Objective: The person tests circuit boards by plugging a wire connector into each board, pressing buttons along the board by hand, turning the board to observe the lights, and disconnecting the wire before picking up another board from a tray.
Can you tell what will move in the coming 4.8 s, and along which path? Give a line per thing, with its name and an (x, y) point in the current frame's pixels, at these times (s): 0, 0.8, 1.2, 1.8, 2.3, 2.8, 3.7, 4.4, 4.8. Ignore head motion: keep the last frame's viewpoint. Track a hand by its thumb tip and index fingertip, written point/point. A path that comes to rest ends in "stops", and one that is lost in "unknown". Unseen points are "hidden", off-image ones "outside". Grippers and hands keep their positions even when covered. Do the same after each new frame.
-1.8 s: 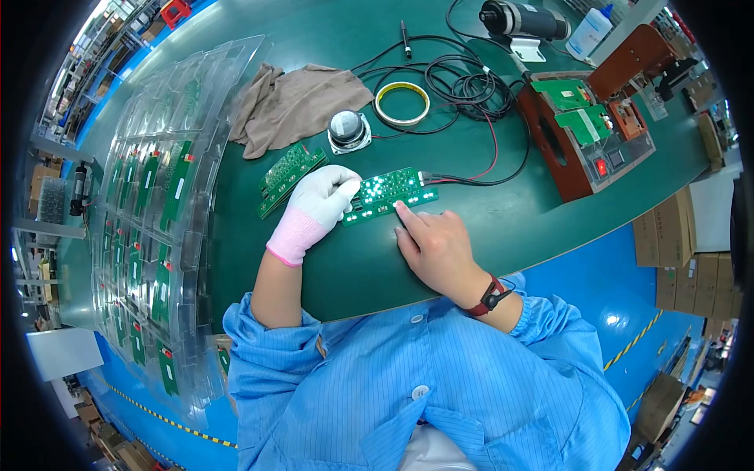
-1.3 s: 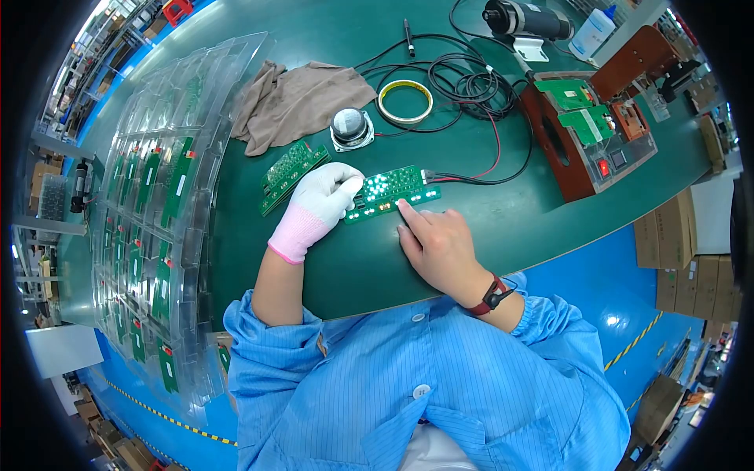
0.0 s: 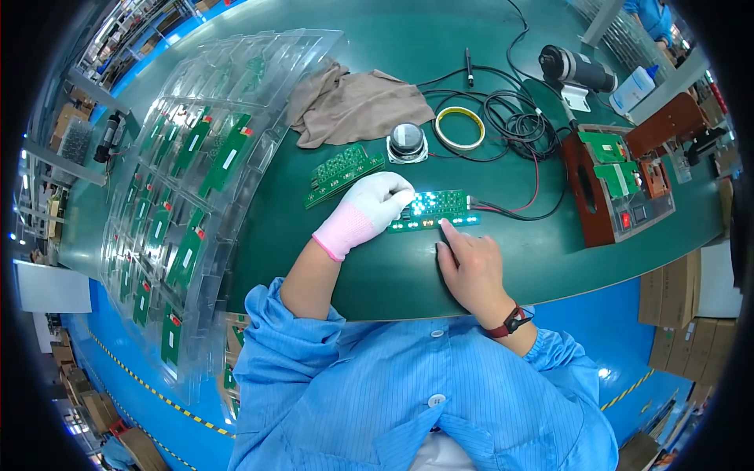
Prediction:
green LED circuit board: (434, 210) (434, 211) (434, 212) (434, 212) (435, 213) (433, 213) (439, 212) (409, 154) (287, 30)
red and black wire with white connector: (474, 203) (474, 203) (474, 203) (474, 203) (474, 203) (474, 203) (474, 203) (517, 178) (497, 179)
left hand: (411, 196)/(409, 197) (412, 196)/(411, 198) (412, 195)/(410, 197) (412, 194)/(410, 197) (413, 193)/(411, 196) (413, 194)/(411, 197) (417, 198)/(413, 195) (366, 149)/(369, 148) (263, 34)/(260, 39)
right hand: (442, 246)/(443, 224) (438, 249)/(438, 241) (443, 244)/(445, 225) (441, 245)/(443, 224) (441, 245)/(443, 224) (458, 241)/(461, 215) (561, 213)/(567, 202) (513, 188)/(509, 196) (502, 187)/(501, 193)

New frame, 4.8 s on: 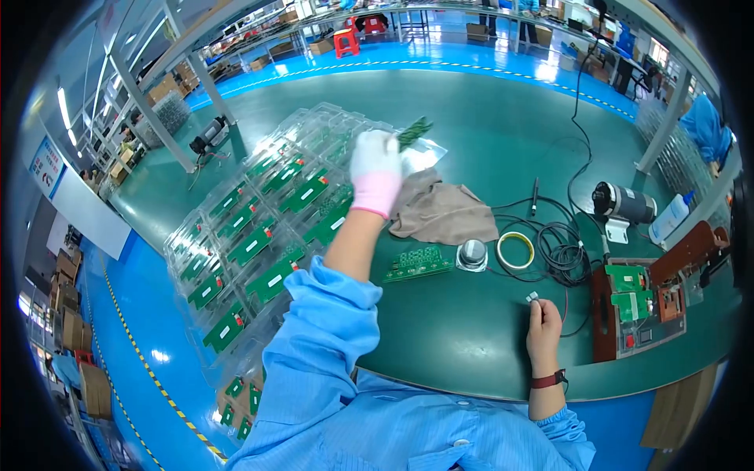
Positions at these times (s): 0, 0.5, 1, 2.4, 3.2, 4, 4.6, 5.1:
green LED circuit board: (408, 137) (401, 161) (391, 167) stops
green LED circuit board: (417, 263) (417, 263) (421, 258) (477, 316) (479, 316) (474, 307) stops
red and black wire with white connector: (533, 297) (526, 302) (522, 303) (512, 317) (509, 317) (512, 311) stops
left hand: (394, 141)/(390, 142) (413, 184)/(408, 181) (433, 277)/(432, 238) (492, 331)/(512, 303) (492, 331)/(510, 302) (466, 293)/(468, 287) (468, 294)/(466, 294) (468, 293)/(466, 293)
right hand: (534, 304)/(533, 308) (529, 308)/(530, 311) (525, 310)/(528, 313) (517, 324)/(519, 326) (520, 317)/(522, 322) (524, 315)/(524, 318) (613, 352)/(630, 338) (617, 359)/(624, 349)

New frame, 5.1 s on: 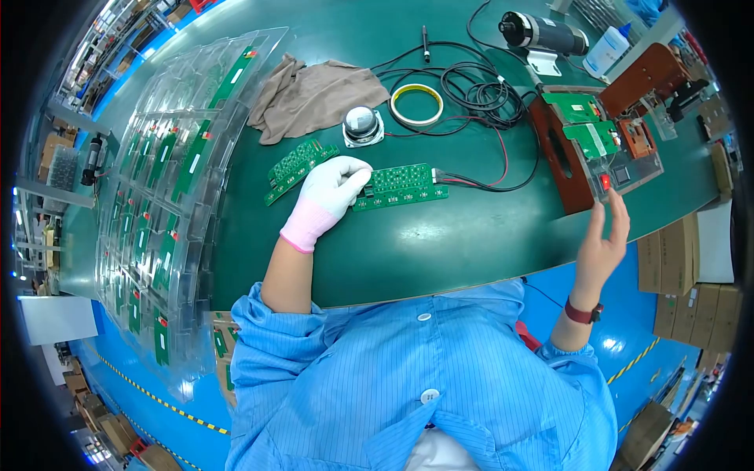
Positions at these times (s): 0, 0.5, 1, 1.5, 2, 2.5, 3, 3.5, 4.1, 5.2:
green LED circuit board: (398, 186) (402, 187) (402, 187) (406, 195) (413, 225) (415, 228) (417, 227) (416, 226) (408, 209) (407, 206)
red and black wire with white connector: (438, 175) (438, 175) (438, 175) (441, 187) (450, 218) (451, 221) (453, 221) (452, 219) (444, 197) (442, 194)
left hand: (368, 172)/(368, 174) (369, 174)/(370, 174) (370, 174)/(371, 173) (367, 196)/(367, 191) (387, 251)/(388, 243) (387, 252)/(390, 247) (387, 252)/(391, 246) (384, 248)/(387, 243) (374, 198)/(372, 193) (372, 198)/(371, 195)
right hand: (599, 208)/(604, 195) (634, 449)/(577, 446) (649, 403)/(591, 431) (655, 398)/(595, 426) (660, 379)/(602, 398) (665, 382)/(607, 404) (662, 389)/(599, 393) (593, 266)/(568, 315) (432, 262)/(450, 285) (393, 258)/(390, 237)

